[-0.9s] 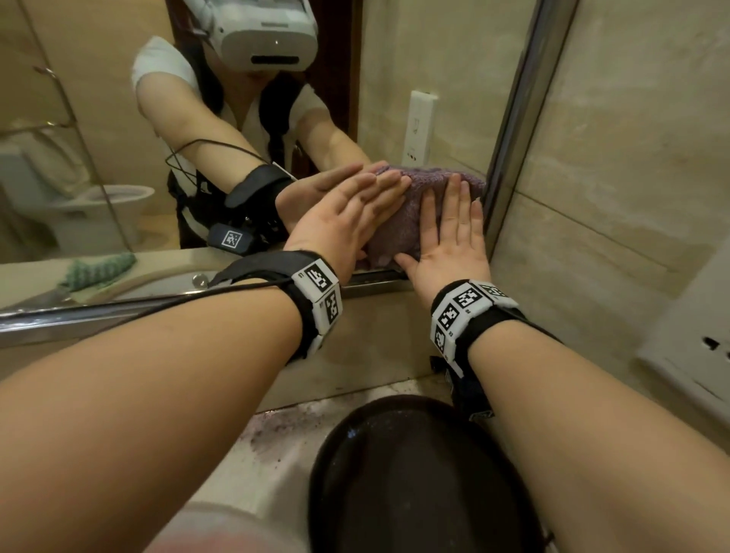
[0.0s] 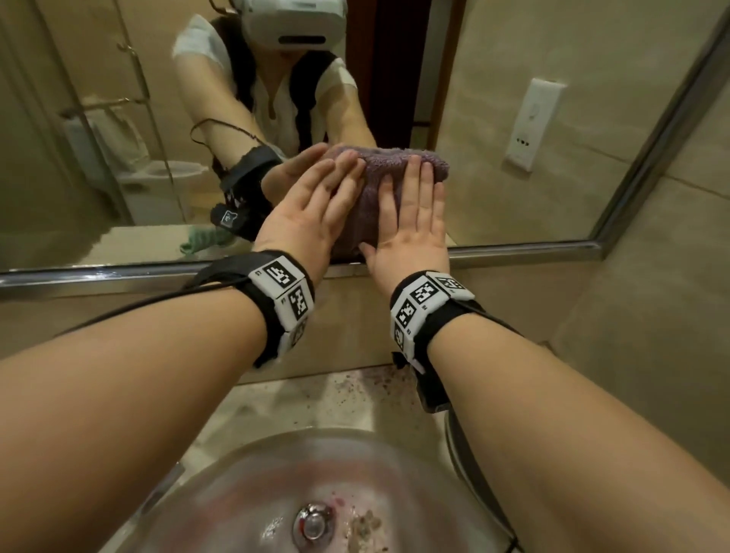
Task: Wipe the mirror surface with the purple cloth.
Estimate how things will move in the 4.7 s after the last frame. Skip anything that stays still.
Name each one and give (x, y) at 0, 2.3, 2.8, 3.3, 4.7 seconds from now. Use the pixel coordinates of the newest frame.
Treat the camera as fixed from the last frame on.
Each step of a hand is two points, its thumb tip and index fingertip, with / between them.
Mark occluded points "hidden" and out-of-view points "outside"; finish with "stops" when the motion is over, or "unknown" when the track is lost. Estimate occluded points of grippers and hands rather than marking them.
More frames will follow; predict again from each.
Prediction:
purple cloth: (379, 196) (542, 242) (458, 250) (337, 261) (221, 271)
left hand: (337, 229)/(363, 169) (550, 273)/(540, 257) unknown
right hand: (360, 240)/(390, 167) (561, 245)/(561, 236) (475, 252)/(469, 248) (361, 260)/(358, 251) (235, 276)/(230, 258)

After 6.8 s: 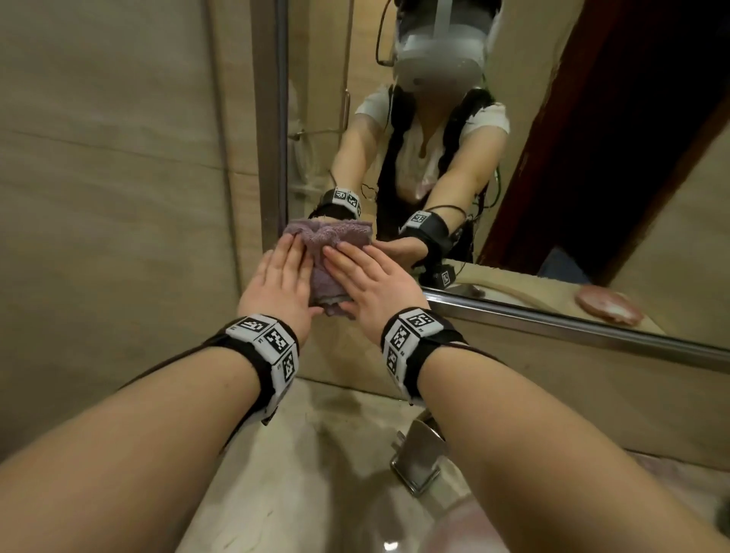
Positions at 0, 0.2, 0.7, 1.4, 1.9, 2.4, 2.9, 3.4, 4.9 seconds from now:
purple cloth: (324, 262) (341, 260) (467, 268) (681, 288) (565, 249) (365, 196) (329, 179) (452, 175) (656, 142)
left hand: (325, 299)/(304, 241) (342, 300)/(323, 239) (450, 308)/(463, 252) (656, 324)/(674, 273) (537, 284)/(543, 229) (340, 227)/(343, 183) (305, 210)/(308, 160) (419, 214)/(430, 171) (621, 171)/(629, 102)
right hand: (334, 299)/(323, 250) (355, 298)/(341, 249) (498, 321)/(486, 292) (689, 334)/(678, 275) (569, 308)/(557, 243) (375, 240)/(359, 180) (336, 221)/(316, 164) (465, 227)/(448, 162) (640, 215)/(641, 128)

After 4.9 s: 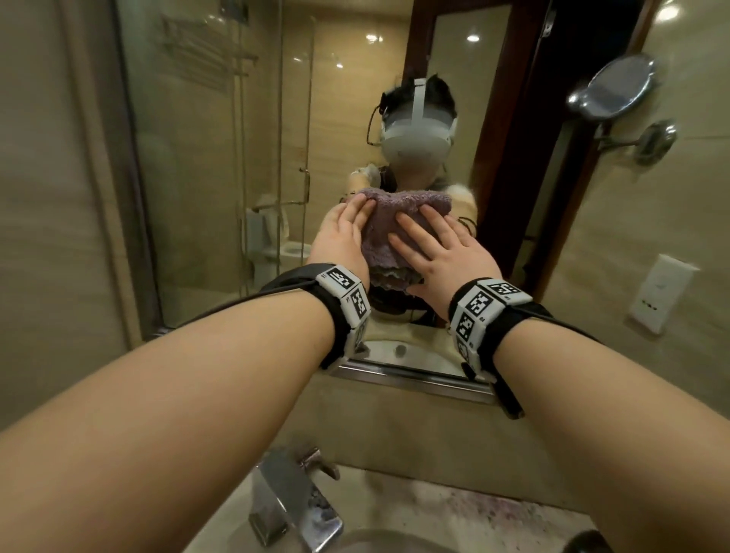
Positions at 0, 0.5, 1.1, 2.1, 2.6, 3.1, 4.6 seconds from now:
purple cloth: (394, 235) (255, 209) (177, 184) (327, 188) (469, 188) (477, 186) (176, 96)
left hand: (368, 256)/(373, 209) (224, 226)/(230, 189) (149, 200)/(154, 165) (295, 210)/(307, 158) (444, 211)/(450, 156) (442, 211)/(464, 157) (150, 113)/(150, 72)
right hand: (399, 285)/(384, 225) (262, 258)/(247, 200) (177, 230)/(166, 179) (336, 226)/(320, 175) (475, 227)/(464, 173) (489, 221)/(478, 170) (190, 143)/(162, 79)

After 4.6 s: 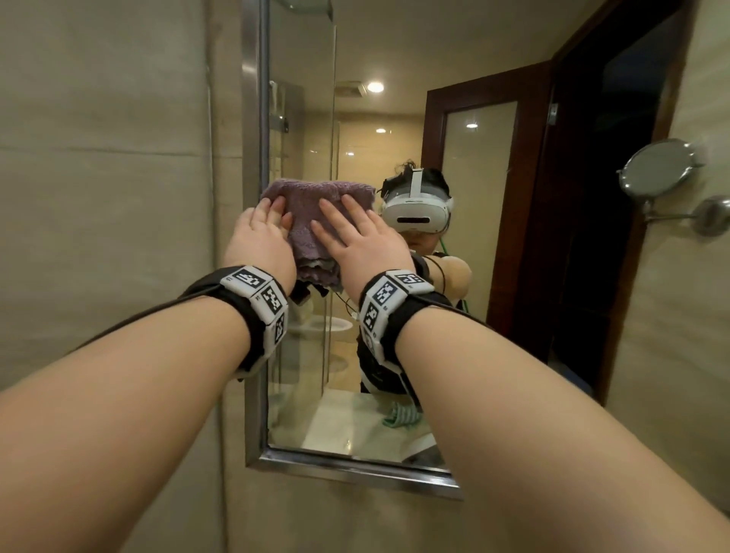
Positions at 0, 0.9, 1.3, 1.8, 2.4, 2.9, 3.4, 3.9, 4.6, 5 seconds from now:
purple cloth: (316, 225) (527, 196) (637, 186) (549, 163) (324, 160) (308, 147) (408, 154) (595, 146) outside outside
left hand: (292, 241)/(288, 205) (499, 230)/(508, 177) (621, 219)/(617, 162) (522, 203)/(524, 141) (305, 195)/(300, 144) (291, 188)/(285, 134) (380, 192)/(386, 134) (573, 175)/(577, 122) outside outside
right hand: (330, 267)/(309, 212) (537, 243)/(526, 183) (657, 196)/(639, 167) (550, 187)/(551, 131) (329, 187)/(316, 131) (313, 175)/(300, 118) (403, 185)/(406, 127) (587, 178)/(595, 119) outside outside

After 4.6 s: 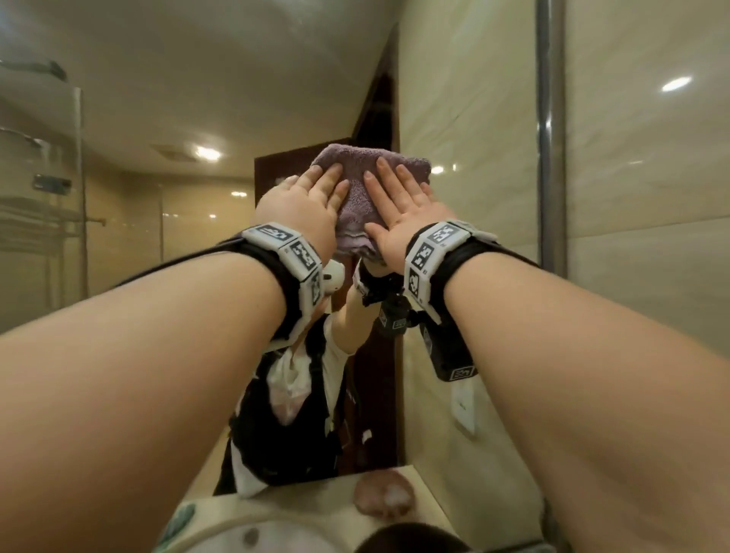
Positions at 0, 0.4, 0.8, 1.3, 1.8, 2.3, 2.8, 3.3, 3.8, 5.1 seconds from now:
purple cloth: (365, 194) (492, 197) (491, 205) (367, 209) (142, 217) (70, 233) (254, 238) (481, 231) (508, 246) (212, 317)
left hand: (344, 236)/(351, 172) (482, 232)/(477, 178) (469, 228)/(469, 183) (348, 251)/(347, 186) (115, 266)/(110, 196) (46, 285)/(45, 218) (235, 289)/(234, 223) (479, 272)/(472, 214) (495, 283)/(500, 228) (169, 370)/(190, 304)
right hand: (365, 224)/(367, 171) (483, 229)/(492, 180) (483, 236)/(495, 185) (362, 242)/(371, 187) (138, 265)/(143, 197) (73, 279)/(77, 210) (258, 276)/(261, 216) (473, 262)/(482, 212) (496, 277)/(511, 228) (211, 362)/(223, 295)

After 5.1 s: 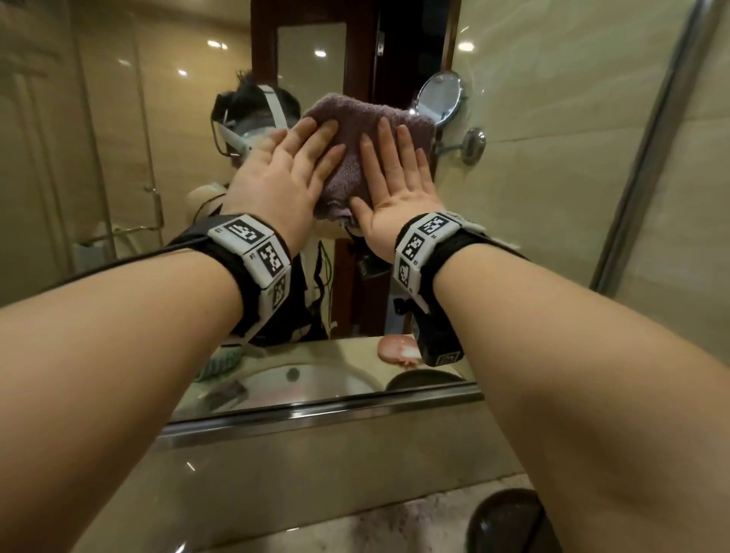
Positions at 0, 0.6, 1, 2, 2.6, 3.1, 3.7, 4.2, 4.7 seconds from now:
purple cloth: (359, 154) (444, 163) (548, 168) (576, 204) (408, 236) (421, 249) (579, 252) (593, 251) (506, 268)
left hand: (322, 202)/(343, 136) (418, 206)/(433, 147) (530, 206)/(543, 153) (551, 234)/(571, 182) (370, 272)/(398, 222) (380, 288)/(410, 242) (558, 290)/(576, 245) (567, 290)/(586, 242) (472, 299)/(497, 255)
right hand: (351, 202)/(363, 134) (435, 201)/(445, 139) (534, 201)/(550, 146) (559, 238)/(580, 182) (398, 278)/(414, 217) (419, 286)/(427, 227) (571, 287)/(589, 235) (582, 287)/(603, 236) (497, 306)/(508, 250)

